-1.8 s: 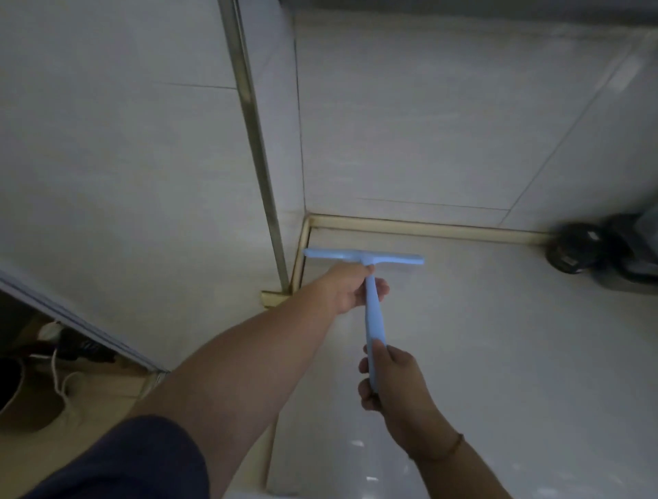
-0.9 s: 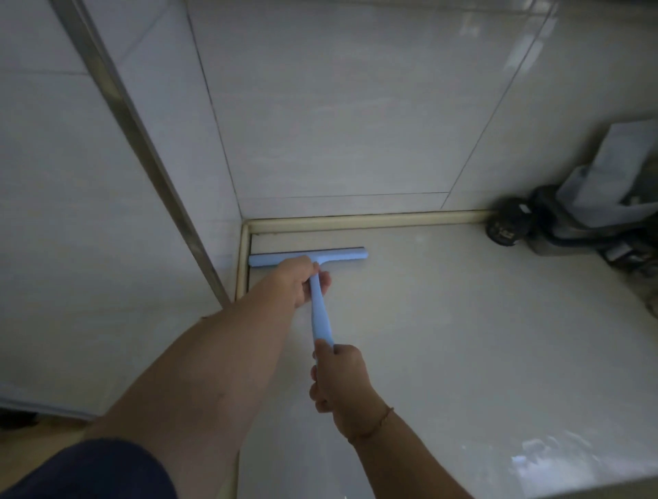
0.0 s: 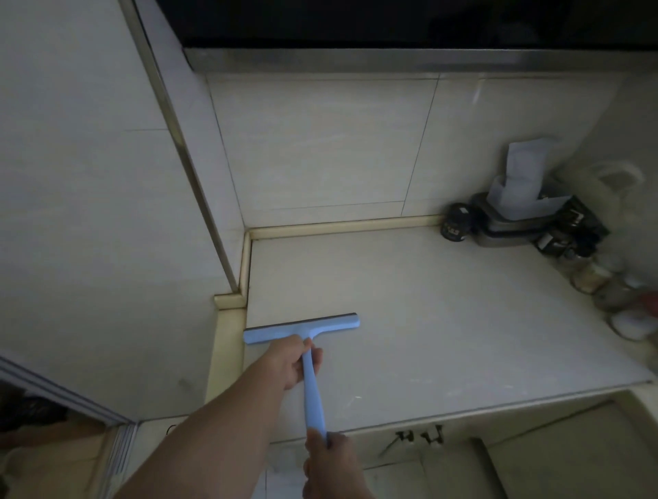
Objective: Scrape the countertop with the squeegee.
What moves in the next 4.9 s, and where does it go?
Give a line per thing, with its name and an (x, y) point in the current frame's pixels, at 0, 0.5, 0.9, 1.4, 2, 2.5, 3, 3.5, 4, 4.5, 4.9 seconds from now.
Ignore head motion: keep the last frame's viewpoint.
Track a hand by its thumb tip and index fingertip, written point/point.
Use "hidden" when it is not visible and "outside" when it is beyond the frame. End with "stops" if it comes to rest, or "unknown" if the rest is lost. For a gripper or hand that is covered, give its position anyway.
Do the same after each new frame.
light blue squeegee: (307, 354) (308, 377) (310, 392) hidden hidden (400, 245) (396, 245) (402, 270) (425, 339) (446, 385) (394, 345)
left hand: (312, 344)/(313, 349) (314, 367)/(316, 371) (314, 381)/(319, 388) unknown
right hand: (302, 422)/(302, 451) (302, 462)/(302, 490) (310, 481)/outside unknown

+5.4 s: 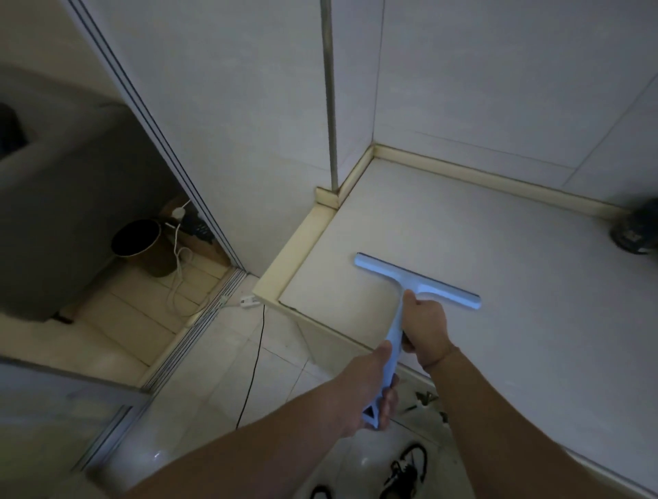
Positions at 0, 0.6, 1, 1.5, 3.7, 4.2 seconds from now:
light blue squeegee: (401, 307) (395, 330) (479, 316) (578, 239) hidden hidden
left hand: (388, 342)/(391, 385) (377, 370)/(384, 422) (455, 353)/(469, 415) (574, 271)/(593, 296) unknown
right hand: (408, 290)/(408, 322) (403, 311)/(401, 348) (476, 315)/(456, 334) (562, 242)/(555, 261) unknown

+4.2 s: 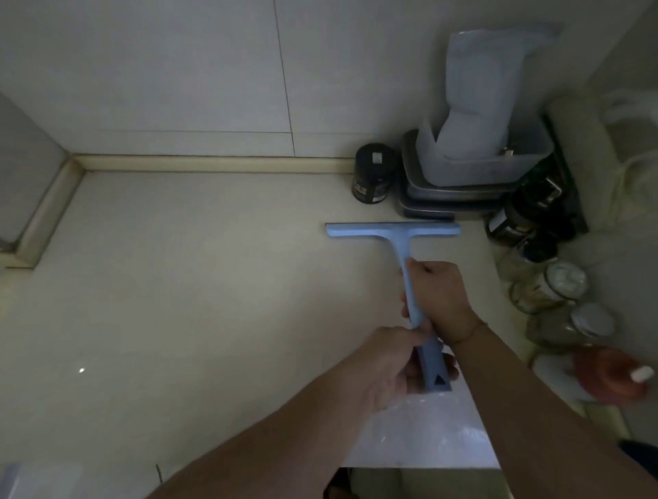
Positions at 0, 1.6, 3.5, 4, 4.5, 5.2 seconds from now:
light blue squeegee: hidden (439, 260) hidden (72, 201) (87, 203) (131, 208)

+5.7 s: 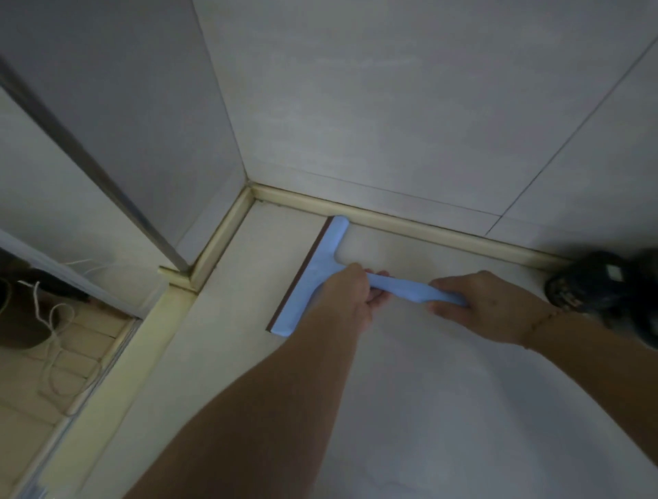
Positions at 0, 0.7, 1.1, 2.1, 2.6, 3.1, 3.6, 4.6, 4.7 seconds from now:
light blue squeegee: (360, 279) (441, 302) (490, 325) (542, 356) (533, 404) (538, 449) (537, 487) (412, 458) (409, 460)
left hand: (365, 268)/(374, 271) (457, 300)/(467, 303) (499, 315)/(515, 320) (564, 354)/(573, 364) (539, 393)/(558, 418) (533, 424)/(566, 489) outside (412, 472)/outside (405, 467)/outside
right hand: (426, 305)/(420, 293) (531, 345)/(520, 339) (590, 383)/(583, 381) (648, 452)/(646, 456) outside outside outside (434, 428)/(398, 431) (429, 429)/(394, 430)

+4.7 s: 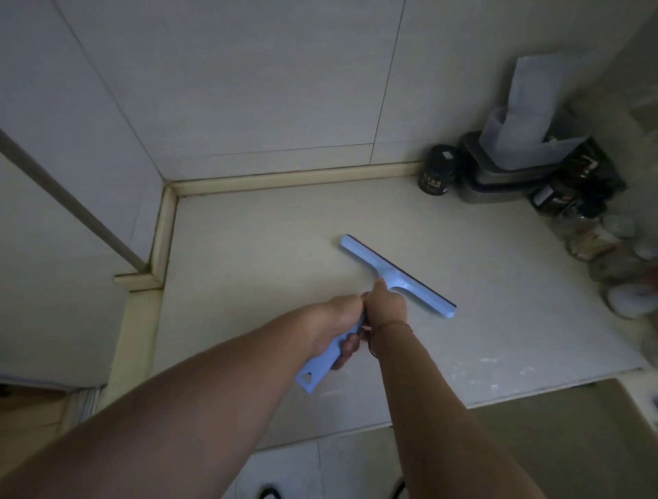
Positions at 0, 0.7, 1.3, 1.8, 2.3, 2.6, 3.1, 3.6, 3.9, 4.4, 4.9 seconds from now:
light blue squeegee: (371, 301) (336, 309) (216, 337) (218, 360) (212, 377) (218, 384) (204, 409) (200, 445) (289, 371) (363, 365) (424, 365)
left hand: (369, 303)/(365, 329) (328, 311)/(318, 342) (205, 341)/(179, 388) (197, 401)/(213, 446) (193, 459)/(210, 479) outside outside outside (300, 483)/outside (389, 453)/(401, 474) (454, 483)/(469, 495)
right hand: (377, 284)/(357, 297) (346, 293)/(323, 309) (229, 318)/(204, 341) (223, 340)/(207, 374) (221, 349)/(208, 387) (224, 359)/(215, 401) (205, 388)/(202, 444) (193, 431)/(189, 493) (288, 351)/(283, 400) (358, 344)/(360, 392) (434, 379)/(429, 418)

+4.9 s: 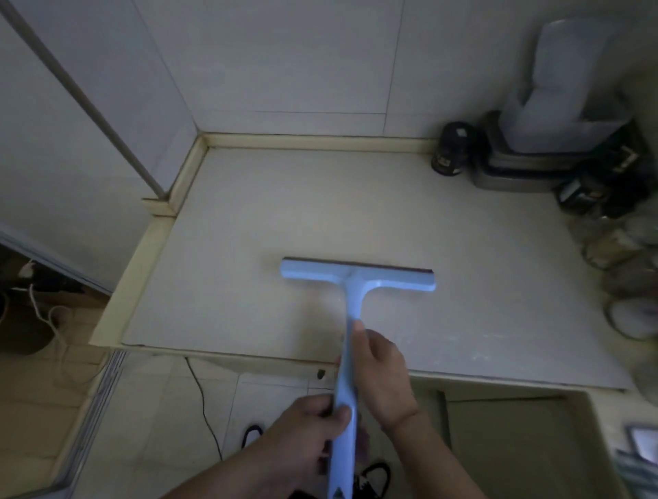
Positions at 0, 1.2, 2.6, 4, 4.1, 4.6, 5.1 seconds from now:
light blue squeegee: (354, 310) (524, 221) (603, 366) (397, 245) (402, 269) (414, 329) (272, 160)
left hand: (349, 414)/(358, 427) (524, 221)/(530, 231) (592, 354)/(609, 368) (397, 242)/(404, 251) (403, 268)/(410, 278) (417, 316)/(421, 330) (284, 156)/(286, 164)
right hand: (354, 321)/(345, 356) (531, 276)/(530, 260) (632, 452)/(618, 439) (394, 300)/(384, 303) (397, 333)/(387, 337) (409, 404)/(399, 396) (269, 197)/(261, 195)

